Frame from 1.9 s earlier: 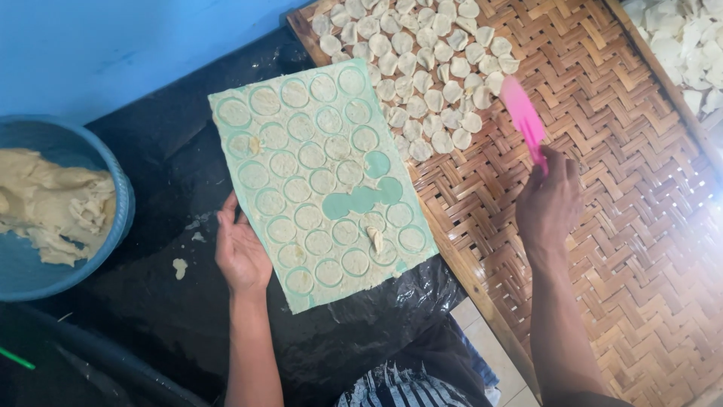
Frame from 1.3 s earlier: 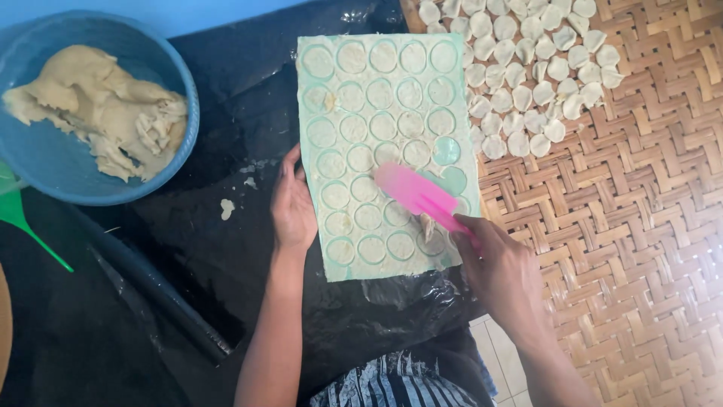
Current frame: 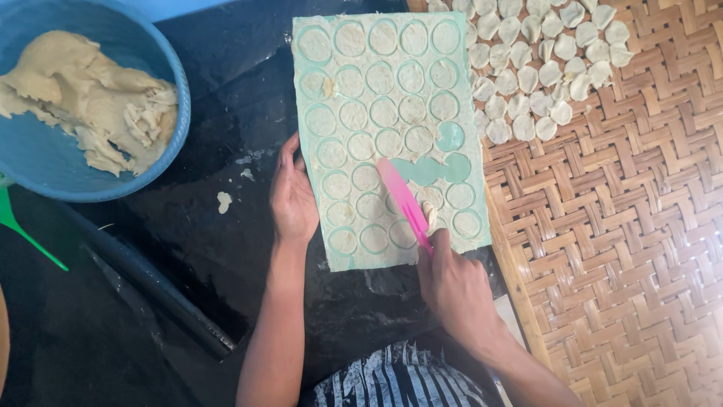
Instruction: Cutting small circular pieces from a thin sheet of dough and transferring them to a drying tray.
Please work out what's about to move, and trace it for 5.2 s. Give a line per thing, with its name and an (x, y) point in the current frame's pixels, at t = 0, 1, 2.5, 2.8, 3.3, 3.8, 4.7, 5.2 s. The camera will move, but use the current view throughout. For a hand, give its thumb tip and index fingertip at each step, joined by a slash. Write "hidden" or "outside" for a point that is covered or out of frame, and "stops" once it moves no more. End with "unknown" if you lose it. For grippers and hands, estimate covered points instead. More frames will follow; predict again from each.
green dough mold tray with circular cutters: (390, 141) (389, 140) (389, 142) (390, 144) (389, 144) (387, 141) (384, 146) (366, 143)
pink plastic spatula: (408, 205) (417, 219) (421, 197) (416, 196) (412, 195) (496, 164) (616, 148) (491, 177)
small round dough piece: (366, 177) (366, 177) (366, 179) (366, 178) (364, 175) (461, 126) (572, 111) (572, 111)
small round dough piece: (361, 146) (360, 146) (361, 148) (362, 148) (360, 148) (360, 144) (356, 148) (341, 149)
small round dough piece: (331, 153) (330, 152) (331, 154) (332, 154) (331, 155) (329, 151) (327, 156) (311, 158)
small round dough piece: (336, 184) (336, 185) (337, 186) (337, 186) (336, 187) (335, 183) (333, 186) (316, 189)
small round dough piece: (340, 213) (340, 214) (340, 215) (340, 216) (340, 216) (340, 212) (337, 215) (323, 217)
small round dough piece: (343, 241) (343, 242) (343, 242) (343, 243) (343, 244) (343, 241) (342, 242) (328, 244)
left hand: (281, 155)/(307, 128) (278, 155)/(306, 128) (280, 156)/(308, 129) (281, 155)/(308, 128) (280, 156)/(306, 129) (278, 160)/(302, 129) (300, 158)/(305, 132) (280, 160)/(284, 135)
right hand: (423, 251)/(438, 250) (426, 268)/(441, 263) (444, 233)/(458, 230) (440, 231)/(453, 227) (440, 230)/(444, 234) (508, 208)/(506, 214) (609, 190)/(623, 193) (508, 221)/(514, 217)

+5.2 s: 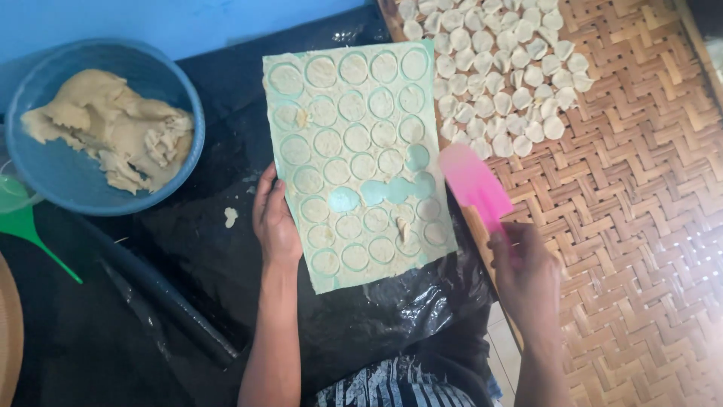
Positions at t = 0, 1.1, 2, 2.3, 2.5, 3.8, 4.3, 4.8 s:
pink plastic spatula: (480, 193) (380, 189) (383, 192) (385, 199) (391, 200) (421, 175) (589, 166) (591, 164)
small round dough piece: (337, 171) (329, 175) (329, 174) (328, 174) (329, 174) (385, 148) (579, 129) (559, 116)
left hand: (280, 182)/(283, 160) (262, 188)/(271, 162) (261, 187)/(274, 160) (260, 187)/(272, 161) (260, 187)/(272, 161) (265, 181)/(274, 160) (273, 178)/(281, 154) (292, 169)/(304, 147)
right hand: (498, 235)/(504, 231) (404, 228)/(413, 218) (410, 227)/(418, 220) (413, 232)/(422, 228) (423, 235)/(430, 229) (446, 219)/(443, 217) (584, 209)/(583, 211) (583, 198)/(594, 201)

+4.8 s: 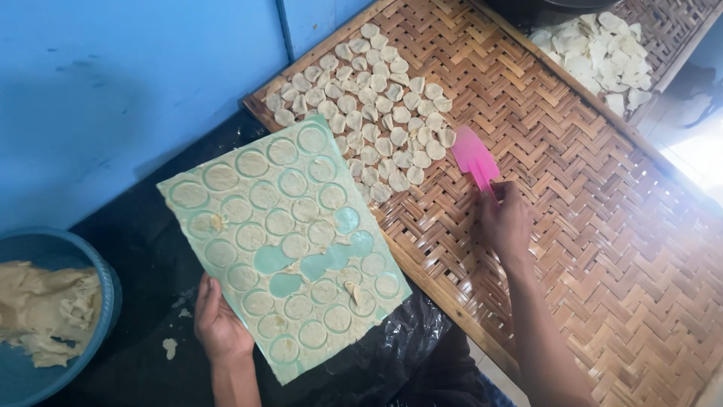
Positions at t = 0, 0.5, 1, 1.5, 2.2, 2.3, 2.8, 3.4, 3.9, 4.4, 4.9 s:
green dough mold tray with circular cutters: (289, 245) (302, 234) (293, 236) (294, 233) (294, 232) (294, 233) (296, 233) (293, 234) (295, 234) (296, 235) (301, 234)
pink plastic spatula: (478, 161) (467, 161) (302, 256) (295, 257) (287, 251) (290, 249) (295, 255) (282, 256) (392, 183) (462, 129) (449, 146)
small round dough piece: (242, 277) (247, 256) (242, 254) (243, 252) (243, 250) (244, 250) (245, 253) (236, 257) (364, 160) (433, 109) (431, 112)
small round dough piece: (259, 303) (260, 285) (251, 284) (252, 281) (251, 280) (252, 281) (254, 281) (251, 283) (255, 281) stops
small round dough piece: (272, 326) (271, 310) (261, 310) (262, 308) (262, 307) (262, 307) (264, 308) (262, 308) (265, 307) stops
small round dough piece: (285, 349) (281, 336) (270, 338) (271, 335) (271, 334) (271, 335) (273, 336) (271, 336) (275, 332) stops
left hand: (212, 279)/(220, 252) (212, 264)/(223, 238) (198, 266)/(213, 236) (201, 265)/(215, 235) (201, 264)/(214, 232) (201, 264)/(215, 233) (201, 265)/(216, 235) (195, 267)/(215, 234) (194, 267)/(218, 234) (196, 269)/(221, 235) (204, 263)/(221, 235)
right hand: (485, 191)/(496, 189) (474, 200)/(483, 195) (336, 282)/(342, 267) (334, 282)/(345, 273) (322, 276)/(335, 269) (324, 276)/(336, 267) (326, 281)/(339, 271) (323, 279)/(327, 269) (417, 221)/(417, 218) (472, 158)/(475, 163) (462, 185)/(471, 178)

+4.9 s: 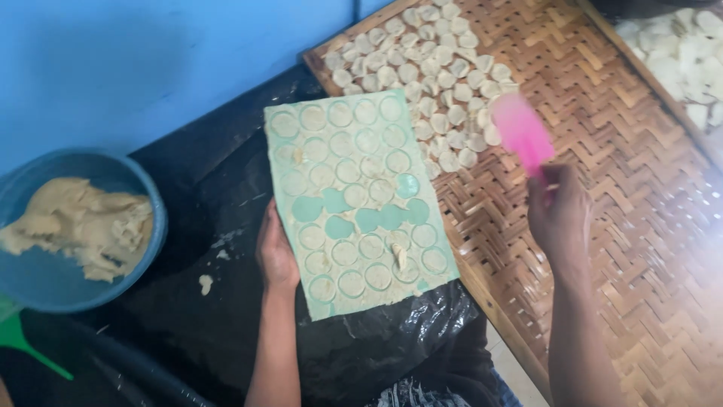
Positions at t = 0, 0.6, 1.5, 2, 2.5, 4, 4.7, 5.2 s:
pink plastic spatula: (525, 137) (359, 235) (356, 241) (366, 225) (355, 237) (547, 120) (548, 114) (362, 256)
small round dough piece: (312, 237) (310, 239) (310, 239) (311, 240) (311, 240) (524, 88) (516, 95) (516, 95)
right hand: (532, 178)/(542, 173) (395, 264)/(405, 253) (391, 267)/(402, 260) (396, 260)/(404, 251) (391, 259)/(397, 247) (553, 154)/(552, 157) (559, 160)/(567, 152) (400, 278)/(405, 267)

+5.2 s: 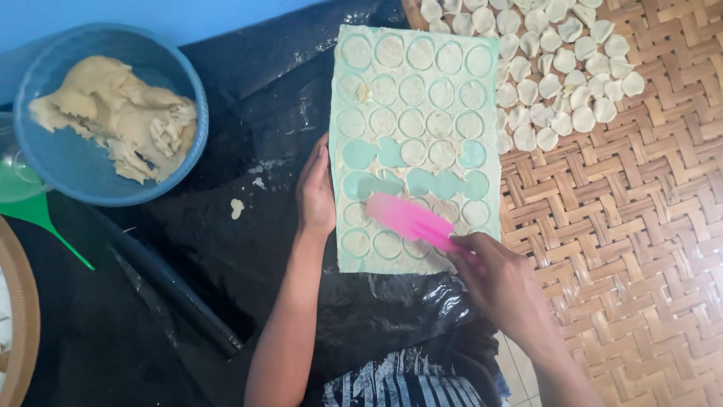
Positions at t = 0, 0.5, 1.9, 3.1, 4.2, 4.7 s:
green dough mold tray with circular cutters: (416, 151) (415, 150) (416, 151) (415, 155) (409, 145) (403, 143)
pink plastic spatula: (415, 223) (407, 224) (409, 222) (603, 156) (507, 184) (406, 243)
small round dough piece: (356, 215) (357, 216) (359, 217) (591, 115) (634, 104) (634, 104)
right hand: (452, 257)/(458, 245) (441, 261)/(446, 250) (442, 257)/(450, 248) (602, 203)/(605, 201) (541, 224)/(549, 211) (442, 278)/(446, 261)

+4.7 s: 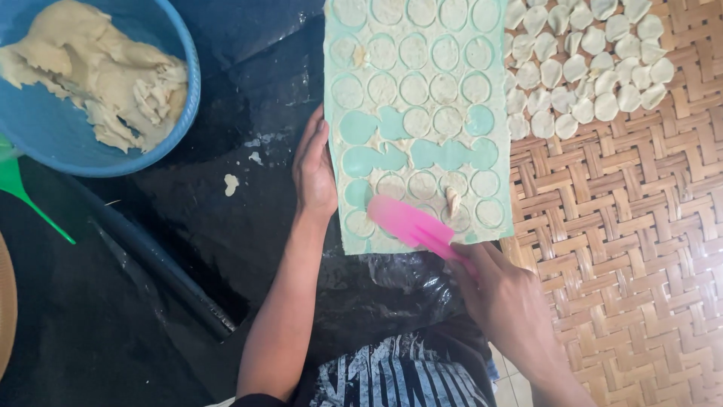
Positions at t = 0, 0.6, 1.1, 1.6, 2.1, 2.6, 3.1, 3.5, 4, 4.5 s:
green dough mold tray with circular cutters: (417, 120) (418, 119) (418, 122) (417, 123) (418, 121) (418, 120) (420, 120) (432, 100) (426, 98) (426, 101)
pink plastic spatula: (416, 228) (414, 231) (417, 231) (401, 237) (603, 152) (702, 85) outside (634, 122) (460, 196) (450, 213)
small round dough piece: (360, 224) (362, 221) (363, 223) (355, 234) (590, 107) (698, 40) (675, 41) stops
left hand: (321, 124)/(334, 98) (323, 123)/(335, 97) (325, 125)/(335, 101) (324, 127)/(335, 102) (324, 123)/(337, 98) (328, 116)/(345, 92) (333, 116)/(346, 90) (334, 89)/(347, 61) (330, 85)/(342, 67) (332, 88)/(345, 69)
right hand: (453, 268)/(457, 250) (450, 277)/(454, 258) (448, 271)/(453, 256) (443, 265)/(442, 254) (595, 203)/(596, 200) (691, 127)/(692, 133) (706, 128)/outside (622, 178)/(635, 171) (484, 242)/(495, 228) (479, 257)/(487, 245)

